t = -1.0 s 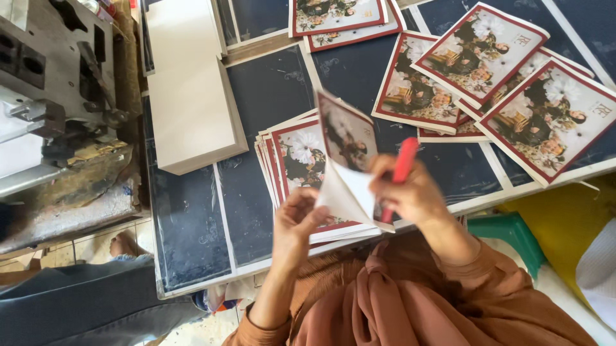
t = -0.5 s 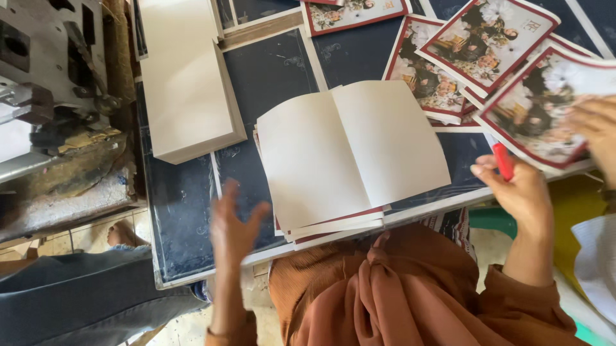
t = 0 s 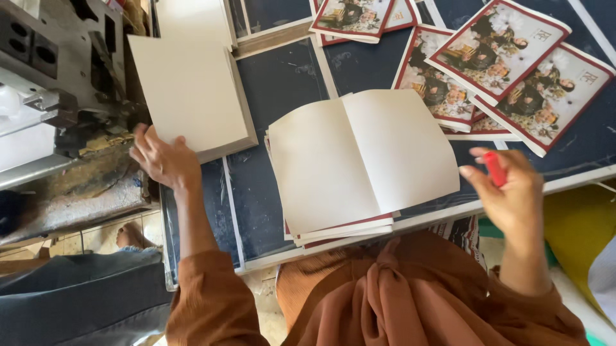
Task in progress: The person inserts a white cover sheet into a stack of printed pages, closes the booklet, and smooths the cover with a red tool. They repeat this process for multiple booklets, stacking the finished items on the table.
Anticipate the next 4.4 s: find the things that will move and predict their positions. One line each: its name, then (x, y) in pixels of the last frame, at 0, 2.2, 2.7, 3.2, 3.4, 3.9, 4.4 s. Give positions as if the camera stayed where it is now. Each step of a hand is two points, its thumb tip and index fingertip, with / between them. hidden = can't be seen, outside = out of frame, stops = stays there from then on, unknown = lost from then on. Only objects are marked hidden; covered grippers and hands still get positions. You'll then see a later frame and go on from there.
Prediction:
red folding tool: (495, 169) (411, 200) (385, 211) (409, 193) (415, 199) (388, 112) (405, 111)
folded wedding invitation: (361, 159) (353, 157) (328, 164) (329, 167) (328, 168) (337, 171) (333, 168)
white insert sheet: (188, 96) (316, 172) hidden hidden hidden hidden hidden
left hand: (178, 141)/(156, 134) (315, 219)/(321, 198) (324, 227)/(306, 184) (320, 225)/(307, 184) (319, 224)/(306, 183) (317, 228)/(307, 186) (319, 220)/(316, 200)
right hand: (463, 171)/(471, 161) (407, 220)/(377, 181) (360, 226)/(344, 196) (393, 191)/(381, 170) (402, 194)/(388, 179) (363, 110)/(369, 104) (394, 113)/(402, 111)

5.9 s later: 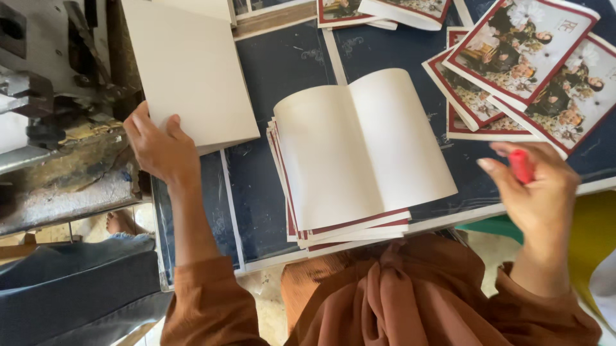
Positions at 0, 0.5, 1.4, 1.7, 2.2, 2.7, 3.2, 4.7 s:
red folding tool: (521, 166) (469, 170) (395, 193) (404, 190) (413, 197) (446, 240) (400, 233) (399, 128)
folded wedding invitation: (362, 149) (362, 149) (362, 149) (384, 140) (393, 147) (381, 155) (338, 163) (342, 165)
white insert sheet: (191, 77) (199, 90) (313, 152) (316, 153) (324, 155) (322, 168) hidden hidden
left hand: (174, 115)/(146, 106) (181, 124)/(161, 121) (296, 216)/(291, 194) (297, 218)/(292, 196) (301, 221)/(296, 197) (313, 210)/(316, 192) (319, 209)/(284, 153) (316, 230)/(310, 184)
right hand: (483, 160)/(495, 151) (437, 158)/(447, 144) (382, 187)/(383, 169) (384, 190)/(381, 169) (393, 197)/(386, 174) (421, 247)/(420, 233) (367, 245)/(359, 221) (372, 129)/(366, 129)

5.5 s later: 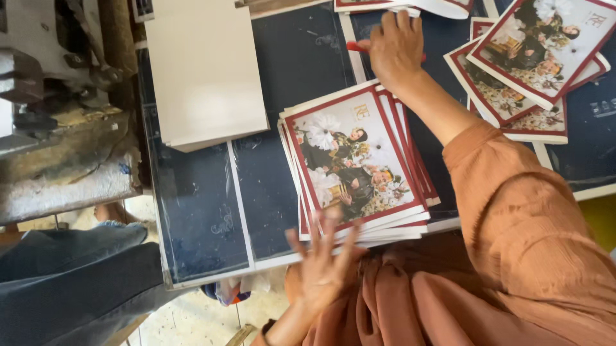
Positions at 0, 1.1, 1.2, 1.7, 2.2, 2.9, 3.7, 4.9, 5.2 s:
red folding tool: (385, 51) (493, 92) stops
stack of wedding invitations: (354, 168) (357, 179) (358, 184) (383, 227) (364, 220) (353, 212) (358, 209) (403, 187) (392, 196)
left hand: (371, 253)/(355, 223) (288, 244)/(242, 199) (301, 261)/(226, 176) (273, 294)/(221, 215) (250, 246)/(240, 211) (256, 256)/(249, 185) (316, 252)/(257, 211) (353, 249)/(297, 177) (355, 238)/(299, 174)
right hand: (358, 46)/(372, 41) (420, 179)/(423, 142) (425, 190)/(426, 98) (500, 266)/(479, 133) (483, 332)/(467, 185) (418, 237)/(392, 150) (431, 198)/(439, 158) (585, 189)/(490, 95) (445, 184)/(438, 146)

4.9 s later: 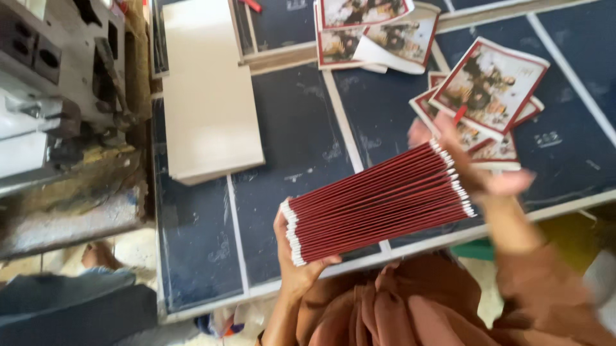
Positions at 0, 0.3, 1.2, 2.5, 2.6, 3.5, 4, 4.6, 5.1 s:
red folding tool: (454, 121) (454, 121) (454, 121) (454, 121) (454, 121) (454, 121) (480, 127) (526, 136) (407, 218)
stack of wedding invitations: (375, 204) (369, 218) outside hidden hidden hidden hidden hidden hidden
white insert sheet: (212, 120) (212, 120) (212, 120) (212, 120) (212, 120) (212, 120) (212, 120) (200, 114) (335, 180)
folded wedding invitation: (364, 12) (364, 12) (364, 12) (360, 36) (359, 50) (371, 176) (401, 187) stops
folded wedding invitation: (399, 38) (399, 38) (399, 38) (382, 120) (374, 135) (376, 122) stops
small pile of wedding invitations: (341, 46) (341, 46) (341, 46) (315, 92) (309, 101) (302, 129) stops
left hand: (337, 261)/(288, 202) (339, 253)/(289, 201) (338, 171)/(334, 160) (344, 173)/(339, 166) (346, 178)/(341, 168) (306, 237)/(299, 223) (261, 184)/(216, 166) (185, 150)/(154, 140) (308, 248)/(281, 225)
right hand: (500, 190)/(427, 127) (418, 207)/(409, 176) outside (337, 141)/(325, 123) (333, 155)/(320, 122) (440, 198)/(437, 182) (453, 130)/(452, 119) (528, 157)/(531, 148) (388, 229)/(401, 228)

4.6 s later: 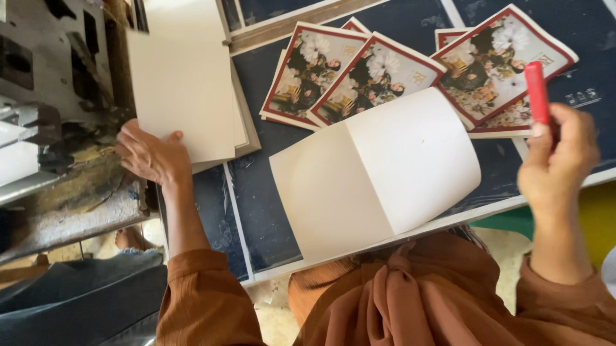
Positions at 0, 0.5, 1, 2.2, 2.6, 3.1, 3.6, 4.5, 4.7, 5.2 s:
red folding tool: (538, 101) (409, 199) (376, 209) (497, 171) (344, 257) (346, 239) (370, 211) (387, 41) (369, 126) (451, 83)
white insert sheet: (183, 96) (327, 159) (325, 186) (319, 188) hidden hidden hidden hidden hidden hidden
folded wedding invitation: (373, 178) (373, 178) (371, 162) (364, 180) (310, 190) stops
folded wedding invitation: (375, 85) (375, 85) (375, 85) (375, 85) (375, 85) (375, 85) (375, 85) (419, 78) (348, 146) (388, 45)
left hand: (173, 135)/(138, 128) (298, 232)/(268, 210) (303, 240)/(294, 218) (297, 239)/(294, 221) (300, 247)/(269, 201) (310, 255)/(292, 215) (311, 256)/(292, 216) (299, 207)/(294, 192) (297, 150)/(322, 144) (289, 143)/(304, 119)
right hand: (542, 124)/(547, 113) (382, 209)/(396, 208) (370, 208)/(377, 190) (491, 177)/(477, 176) (342, 275)/(328, 240) (342, 253)/(327, 228) (383, 208)/(366, 205) (384, 70)/(387, 80) (355, 152)/(366, 134) (417, 93)/(421, 88)

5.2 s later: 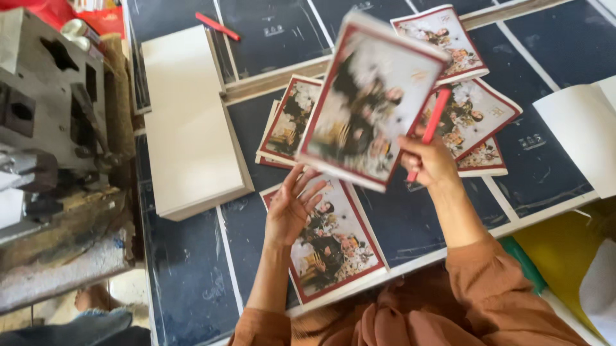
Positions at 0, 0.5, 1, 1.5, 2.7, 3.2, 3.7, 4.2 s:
red folding tool: (428, 133) (472, 129) (472, 145) (465, 150) (407, 200) (405, 245) (472, 204) (489, 195)
folded wedding invitation: (371, 101) (447, 70) (413, 194) (406, 193) (339, 226) (341, 222) (355, 196) (363, 216)
left hand: (288, 188)/(300, 165) (289, 188)/(310, 169) (316, 205)/(328, 188) (323, 200)/(320, 180) (303, 287)/(302, 289) (319, 292)/(319, 304) (297, 296)/(291, 305) (177, 184)/(140, 184)
right hand: (400, 140)/(403, 136) (439, 119)/(447, 113) (436, 152)/(412, 152) (436, 167)/(406, 158) (391, 222)/(389, 210) (396, 268)/(390, 252) (455, 217)/(464, 225) (463, 208)/(475, 190)

